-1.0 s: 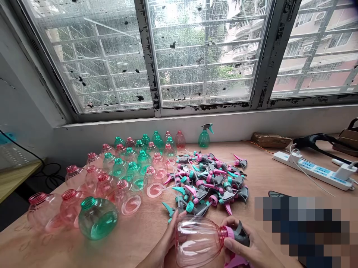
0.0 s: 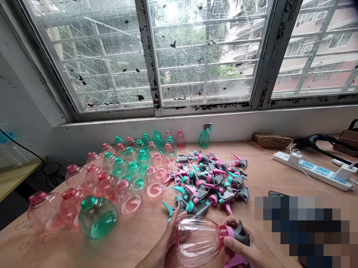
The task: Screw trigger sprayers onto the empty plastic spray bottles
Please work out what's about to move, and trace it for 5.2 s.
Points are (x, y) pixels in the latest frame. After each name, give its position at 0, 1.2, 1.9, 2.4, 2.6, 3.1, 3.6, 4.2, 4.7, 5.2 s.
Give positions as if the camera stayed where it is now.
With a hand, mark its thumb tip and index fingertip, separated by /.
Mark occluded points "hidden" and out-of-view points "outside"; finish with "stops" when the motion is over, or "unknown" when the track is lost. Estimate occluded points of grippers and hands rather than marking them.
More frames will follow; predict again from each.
left hand: outside/(177, 207) outside/(178, 209) outside/(178, 209) outside/(178, 210) outside/(178, 209) outside/(178, 208) outside/(178, 206) outside/(177, 209) (176, 266)/(178, 208) outside/(178, 211)

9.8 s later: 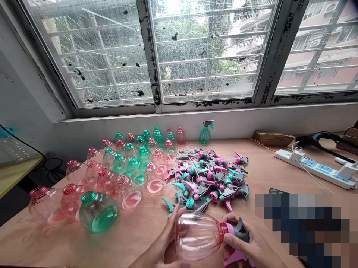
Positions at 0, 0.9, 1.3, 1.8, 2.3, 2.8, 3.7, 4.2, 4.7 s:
left hand: outside/(178, 206) outside/(178, 207) outside/(179, 206) (182, 266)/(179, 205) (182, 261)/(178, 204) outside/(179, 205) outside/(179, 206) outside/(180, 207) (184, 262)/(178, 204)

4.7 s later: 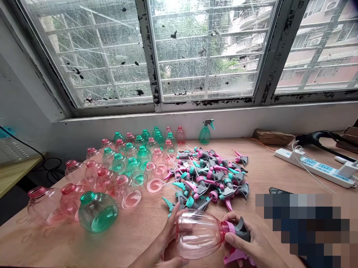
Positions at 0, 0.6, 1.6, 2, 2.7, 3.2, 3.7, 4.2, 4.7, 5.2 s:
left hand: (184, 262)/(178, 204) (186, 267)/(178, 205) (184, 265)/(178, 204) (187, 266)/(178, 205) outside/(178, 206) outside/(176, 205) (189, 267)/(179, 206) (186, 265)/(179, 205) stops

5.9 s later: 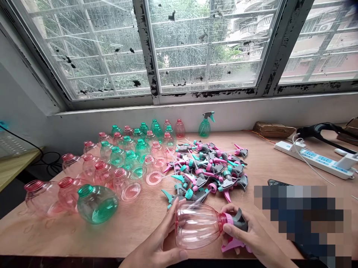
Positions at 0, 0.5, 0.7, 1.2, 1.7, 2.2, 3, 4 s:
pink ribbed plastic bottle: (198, 226) (199, 225) (199, 227) (198, 227) (197, 228) (198, 228) (199, 228) (199, 239)
pink and grey trigger sprayer: (237, 225) (237, 224) (238, 224) (237, 225) (236, 226) (237, 227) (237, 228) (243, 243)
left hand: (183, 254)/(176, 199) (183, 253)/(175, 198) (186, 256)/(176, 198) (184, 255)/(176, 198) (184, 256)/(177, 199) (183, 255)/(178, 200) (185, 254)/(179, 203) outside/(180, 207)
right hand: (221, 222)/(221, 217) (222, 221)/(221, 214) (223, 219)/(221, 213) (222, 222)/(221, 217) (222, 224)/(222, 222) (222, 224)/(223, 224) (221, 225)/(223, 226) (229, 238)/(225, 242)

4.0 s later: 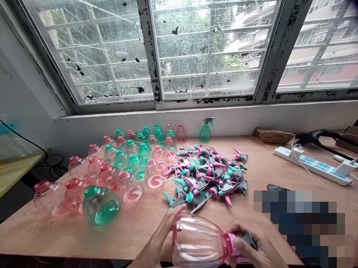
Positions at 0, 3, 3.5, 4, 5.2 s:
pink ribbed plastic bottle: (199, 241) (217, 132) stops
pink and grey trigger sprayer: (242, 246) (220, 120) stops
pink ribbed plastic bottle: (181, 133) (181, 133) (181, 133) (181, 132) (178, 211)
right hand: (228, 240)/(225, 244) (218, 123)/(220, 120) (195, 114)/(194, 110) (181, 126)/(180, 124) (204, 184)/(194, 177)

